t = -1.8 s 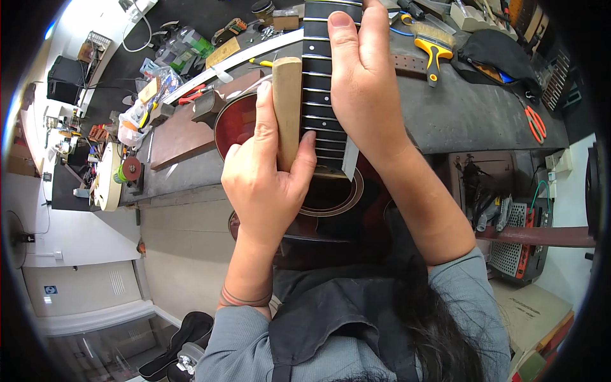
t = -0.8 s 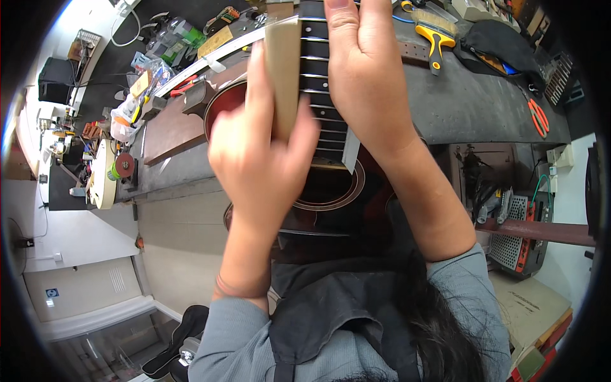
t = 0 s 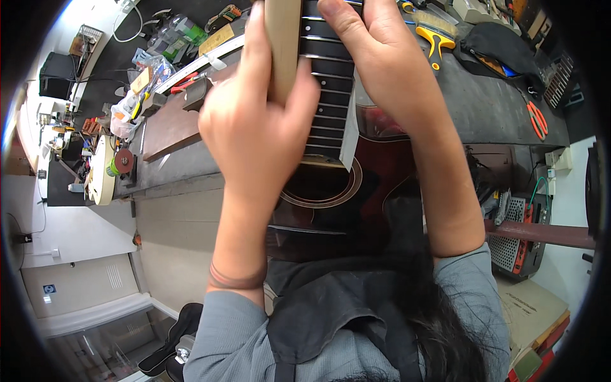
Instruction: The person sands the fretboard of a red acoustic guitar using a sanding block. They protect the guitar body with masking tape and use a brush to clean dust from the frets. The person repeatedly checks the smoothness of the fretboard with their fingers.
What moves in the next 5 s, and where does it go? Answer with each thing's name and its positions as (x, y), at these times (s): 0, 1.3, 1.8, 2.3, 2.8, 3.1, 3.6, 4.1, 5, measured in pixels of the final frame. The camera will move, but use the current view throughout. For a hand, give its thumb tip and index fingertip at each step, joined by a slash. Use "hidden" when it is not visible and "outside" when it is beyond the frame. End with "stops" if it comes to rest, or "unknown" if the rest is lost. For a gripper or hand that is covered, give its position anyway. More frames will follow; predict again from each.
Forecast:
wooden sanding block: (284, 43) (271, 103) (263, 140) (258, 131) (264, 85) (260, 142) (262, 102) (262, 54) (262, 92)
red acoustic guitar: (324, 153) (307, 167) (304, 167) (304, 167) (307, 167) (301, 167) (308, 167) (302, 164) (308, 168)
left hand: (299, 79)/(253, 22) (284, 133)/(242, 83) (281, 160)/(241, 117) (280, 143)/(237, 97) (283, 116)/(238, 68) (282, 155)/(241, 112) (282, 127)/(238, 79) (280, 65)/(242, 26) (282, 116)/(236, 65)
right hand: outside (305, 35)/(309, 15) (299, 46)/(323, 17) (298, 40)/(319, 16) (298, 36)/(313, 11) (296, 37)/(311, 13) (298, 36)/(314, 13) (295, 34)/(310, 9) (300, 32)/(313, 12)

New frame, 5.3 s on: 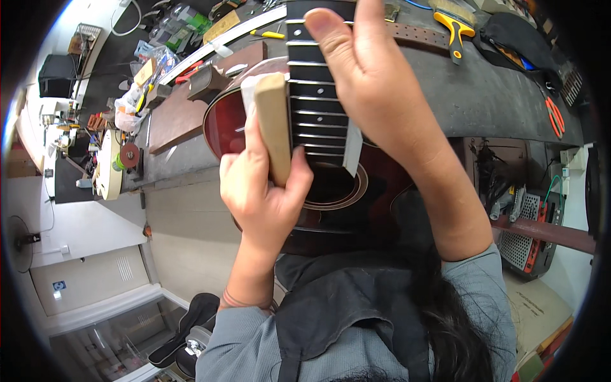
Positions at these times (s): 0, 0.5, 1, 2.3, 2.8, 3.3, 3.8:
wooden sanding block: (275, 127) (270, 127) (270, 98) (272, 124) (271, 86) (276, 43) (271, 28)
left hand: (296, 139)/(250, 90) (298, 126)/(248, 76) (295, 115)/(248, 65) (295, 136)/(248, 90) (296, 106)/(246, 53) (300, 68)/(250, 12) (299, 49)/outside
right hand: (316, 15)/outside (314, 16)/outside (314, 8)/outside (315, 11)/outside (316, 8)/outside (318, 7)/outside (320, 3)/outside

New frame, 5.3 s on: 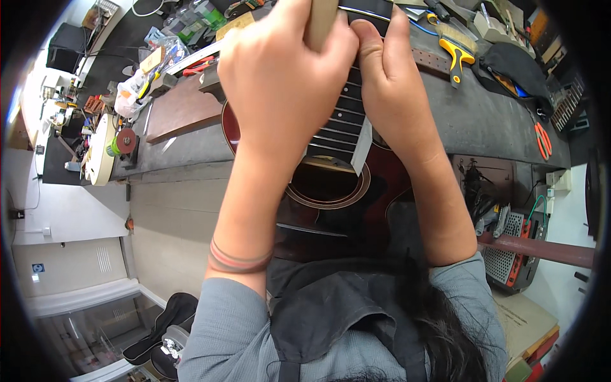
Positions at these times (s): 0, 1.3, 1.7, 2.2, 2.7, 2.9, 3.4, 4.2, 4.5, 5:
wooden sanding block: (321, 19) (294, 134) (303, 103) (298, 124) (294, 133) (305, 37) (301, 32) (298, 92) stops
left hand: (330, 45)/outside (308, 136)/(278, 84) (315, 118)/(283, 61) (312, 133)/(282, 80) (311, 134)/(281, 81) (320, 60)/outside (324, 40)/outside (315, 107)/(285, 51) unknown

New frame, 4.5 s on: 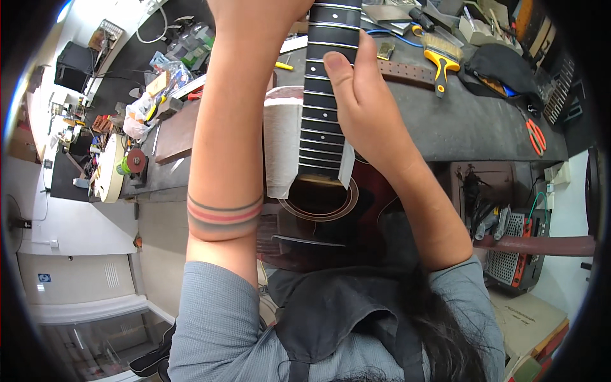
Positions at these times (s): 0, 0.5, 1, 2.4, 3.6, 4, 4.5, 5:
wooden sanding block: (289, 118) (289, 120) (303, 12) (291, 120) (292, 149) (291, 138) (290, 125) (279, 84)
left hand: outside (302, 142)/(267, 92) (317, 8)/outside (303, 137)/(268, 87) (303, 164)/(274, 121) outside (307, 136)/(272, 88) (305, 105)/(264, 54)

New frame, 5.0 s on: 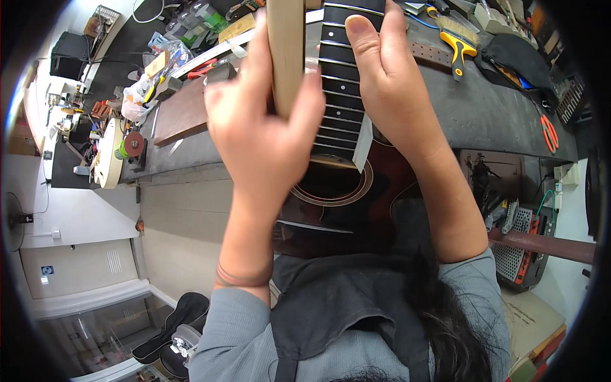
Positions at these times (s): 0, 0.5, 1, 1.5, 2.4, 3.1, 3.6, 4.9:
wooden sanding block: (287, 53) (302, 61) (293, 89) hidden hidden (302, 140) hidden (201, 193)
left hand: (317, 78)/(270, 20) (324, 89)/(289, 32) (314, 106)/(272, 52) (333, 9)/outside outside (313, 154)/(280, 107) outside (189, 190)/(194, 168)
right hand: (358, 16)/outside (351, 27)/(359, 7) (357, 17)/outside (357, 23)/(363, 1) (360, 23)/(364, 1) (361, 18)/(359, 3) (363, 16)/outside (383, 12)/outside

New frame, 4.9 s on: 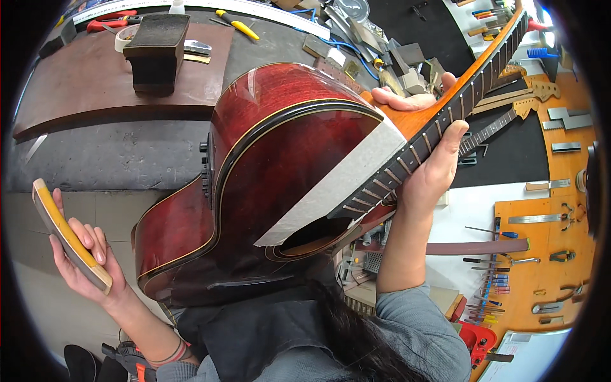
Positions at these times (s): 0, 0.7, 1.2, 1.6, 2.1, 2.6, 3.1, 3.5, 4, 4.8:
wooden sanding block: (72, 239) (78, 237) (352, 135) (368, 121) (473, 45) (350, 139) (371, 124) (389, 111) (392, 115) (395, 120)
red acoustic guitar: (320, 191) (321, 190) (357, 211) (396, 211) (390, 212) (388, 218) (390, 216) (388, 220) (392, 216) (395, 217)
left hand: (55, 235)/(57, 192) (66, 234)/(66, 189) (330, 192)/(350, 83) (344, 166)/(385, 91) (474, 63)/(497, 25) (331, 177)/(366, 102) (498, 73)/(497, 26) (367, 148)/(413, 74) (494, 75)/(493, 38) (377, 146)/(421, 76)
right hand: (471, 124)/(440, 74) (471, 125)/(442, 75) (444, 113)/(422, 77) (432, 123)/(447, 82) (422, 120)/(446, 79) (428, 121)/(451, 84) (425, 117)/(448, 81) (439, 120)/(448, 80) (426, 117)/(448, 81) (430, 122)/(447, 82)

